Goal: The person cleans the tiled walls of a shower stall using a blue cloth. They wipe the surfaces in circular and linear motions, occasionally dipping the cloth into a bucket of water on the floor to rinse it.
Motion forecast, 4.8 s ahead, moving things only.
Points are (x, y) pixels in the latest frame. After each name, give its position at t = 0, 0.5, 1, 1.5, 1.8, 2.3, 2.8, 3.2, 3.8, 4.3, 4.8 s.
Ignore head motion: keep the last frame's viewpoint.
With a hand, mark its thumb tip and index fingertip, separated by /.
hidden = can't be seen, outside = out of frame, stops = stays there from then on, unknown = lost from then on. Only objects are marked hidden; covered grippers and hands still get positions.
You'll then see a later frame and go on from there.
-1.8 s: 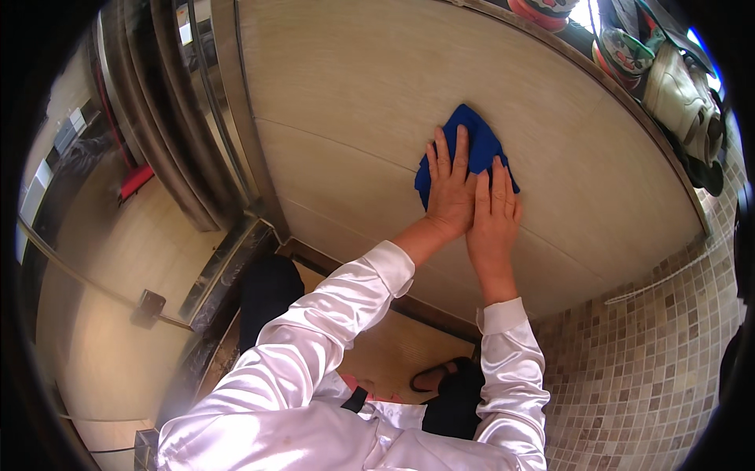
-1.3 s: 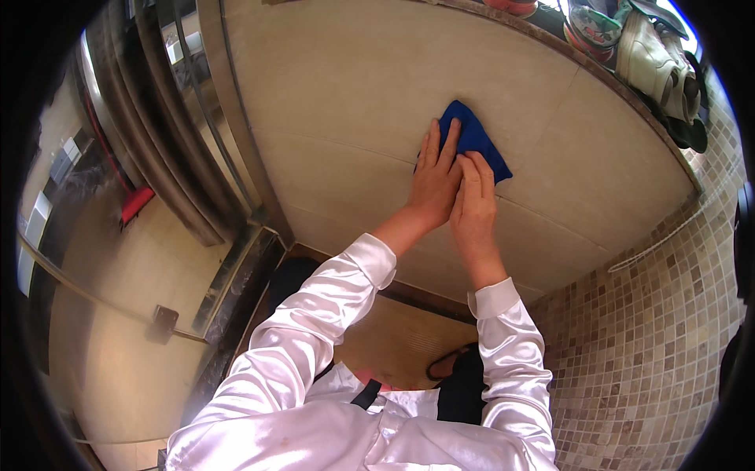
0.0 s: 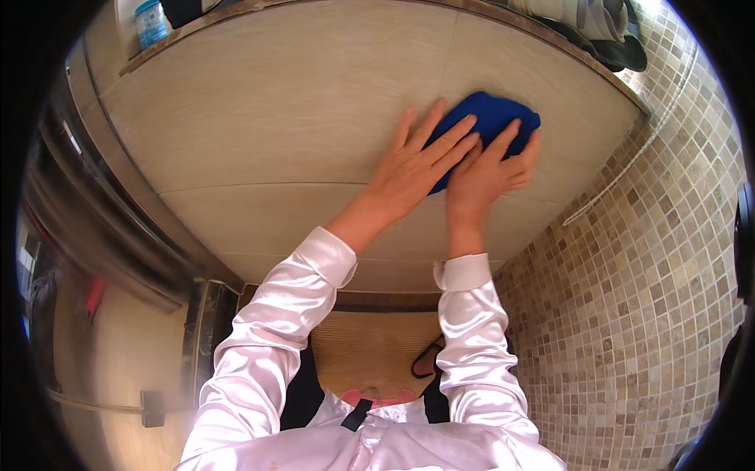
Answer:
blue cloth: (484, 132) (446, 206) (506, 174) (474, 212) (519, 180) (503, 212) (517, 221) (527, 213) (558, 185) (533, 158) (569, 175)
left hand: (441, 163)/(472, 135) (408, 227)/(437, 209) (432, 199)/(465, 176) (438, 204)/(464, 177) (441, 217)/(467, 179) (461, 218)/(490, 187) (458, 219)/(493, 197) (470, 220)/(505, 197) (479, 207)/(510, 178) (481, 199)/(495, 152) (501, 219)/(517, 166)
right hand: (481, 138)/(518, 122) (420, 207)/(455, 194) (465, 157)/(509, 145) (444, 199)/(479, 191) (493, 161)/(530, 152) (480, 195)/(513, 195) (526, 200)/(548, 208) (529, 193)/(550, 203) (554, 165)/(581, 161) (495, 147)/(527, 125) (573, 147)/(599, 151)

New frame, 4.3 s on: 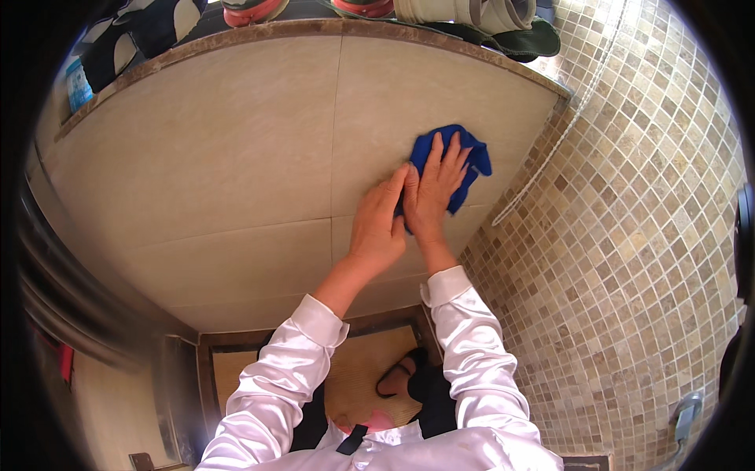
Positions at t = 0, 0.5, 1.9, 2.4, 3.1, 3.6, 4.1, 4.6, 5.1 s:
blue cloth: (448, 167) (492, 175) (479, 199) (482, 207) (644, 354) (658, 360) (648, 391) (683, 358) (683, 357)
left hand: (402, 218)/(406, 169) (424, 234)/(431, 178) (437, 234)/(436, 186) (465, 236)/(455, 197) (590, 365)/(603, 332) (601, 387)/(623, 335) (624, 392)/(646, 350) (645, 367)/(665, 319) (651, 364)/(668, 315)
right hand: (407, 164)/(438, 135) (492, 146)/(521, 144) (466, 185)/(500, 179) (483, 199)/(496, 189) (612, 347)/(643, 336) (632, 332)/(665, 318) (632, 359)/(658, 355) (664, 326)/(693, 313) (668, 323)/(692, 310)

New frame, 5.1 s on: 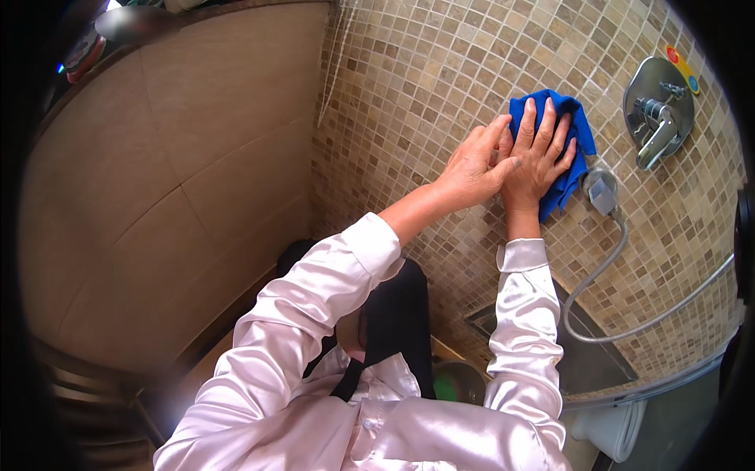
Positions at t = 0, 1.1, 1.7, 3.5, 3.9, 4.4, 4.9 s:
blue cloth: (551, 145) (439, 91) (499, 98) (533, 136) (536, 127) (456, 82) (486, 121)
left hand: (514, 162)/(505, 116) (410, 118)/(401, 86) (450, 113)/(445, 79) (552, 174)/(540, 116) (565, 153)/(572, 107) (478, 89)/(464, 52) (517, 149)/(520, 113)
right hand: (511, 123)/(530, 101) (407, 98)/(417, 75) (462, 101)/(477, 68) (507, 161)/(539, 145) (489, 185)/(520, 169) (484, 208)/(490, 190) (495, 171)/(504, 147)

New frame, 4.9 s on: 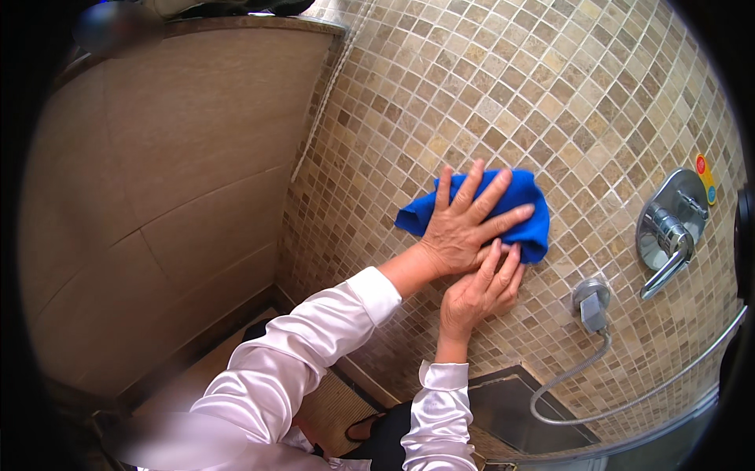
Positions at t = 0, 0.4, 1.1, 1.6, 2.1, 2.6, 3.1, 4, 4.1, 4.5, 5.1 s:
blue cloth: (486, 212) (458, 144) (457, 112) (404, 109) (378, 70) (378, 105) (348, 86) (407, 58) (401, 58) (494, 116) (512, 118)
left hand: (513, 247)/(525, 207) (495, 172)/(484, 122) (499, 150)/(484, 84) (433, 130)/(412, 84) (375, 101)/(355, 61) (377, 171)/(362, 120) (352, 143)/(334, 102) (398, 119)/(386, 67) (401, 122)/(392, 70) (467, 184)/(484, 124) (486, 194)/(502, 137)
right hand: (485, 268)/(500, 243) (487, 249)/(496, 222) (458, 221)/(480, 188) (412, 126)/(406, 90) (367, 93)/(364, 61) (374, 127)/(363, 97) (344, 107)/(334, 81) (398, 79)/(392, 46) (401, 81)/(395, 48) (488, 145)/(498, 101) (506, 148)/(512, 107)

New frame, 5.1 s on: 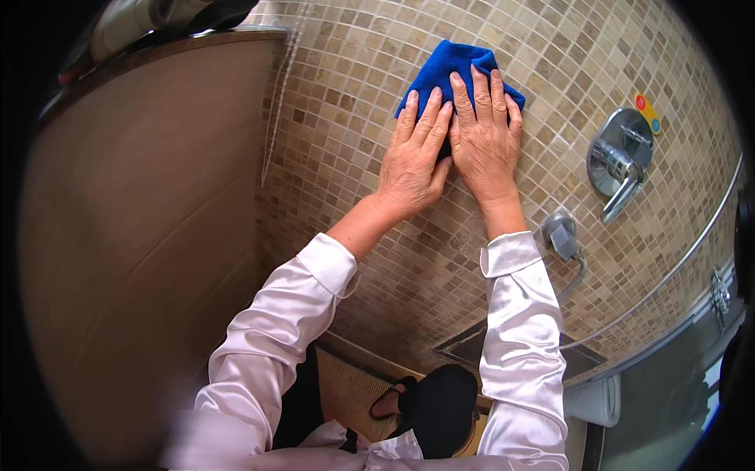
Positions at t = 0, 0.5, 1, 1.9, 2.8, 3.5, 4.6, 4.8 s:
blue cloth: (459, 89) (528, 158) (419, 135) (337, 144) (334, 154) (351, 185) (446, 249) (449, 260)
left hand: (446, 160)/(453, 108) (493, 201)/(522, 170) (411, 193)/(412, 155) (358, 189)/(331, 160) (361, 203)/(332, 172) (377, 237)/(348, 202) (417, 285)/(437, 262) (421, 297)/(443, 278)
right hand: (457, 116)/(458, 79) (507, 173)/(538, 153) (413, 161)/(418, 130) (340, 168)/(328, 145) (338, 181)/(324, 158) (351, 213)/(341, 189) (437, 266)/(443, 246) (443, 278)/(447, 258)

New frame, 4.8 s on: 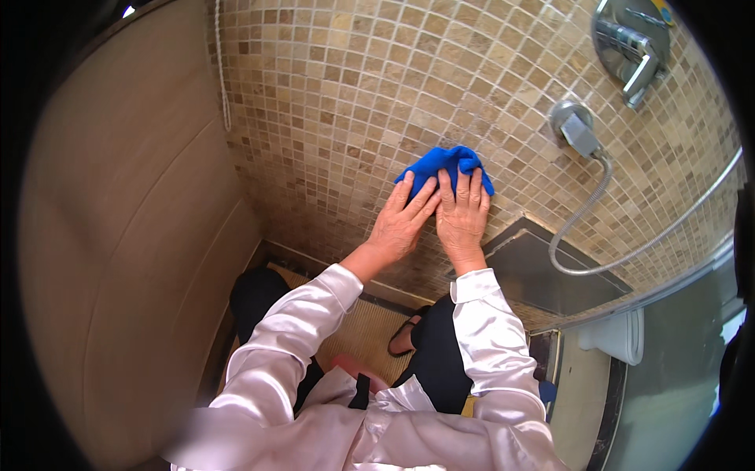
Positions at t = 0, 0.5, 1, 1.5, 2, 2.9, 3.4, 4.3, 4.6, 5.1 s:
blue cloth: (447, 172) (489, 169) (480, 208) (564, 173) (531, 164) (545, 186) (564, 168) (588, 154) (566, 159) (576, 168)
left hand: (421, 218)/(442, 192) (449, 204)/(480, 184) (435, 229)/(467, 213) (521, 197)/(555, 179) (458, 197)/(486, 180) (472, 220)/(502, 190) (473, 224)/(504, 187) (503, 206)/(520, 159) (526, 201)/(534, 145) (563, 184)/(558, 137)
right hand: (443, 194)/(444, 169) (471, 187)/(493, 167) (457, 218)/(484, 204) (542, 178)/(575, 172) (505, 150)/(557, 150) (516, 167)/(564, 172) (534, 141)/(583, 144) (552, 134)/(587, 112) (564, 113)/(580, 107) (592, 143)/(599, 133)

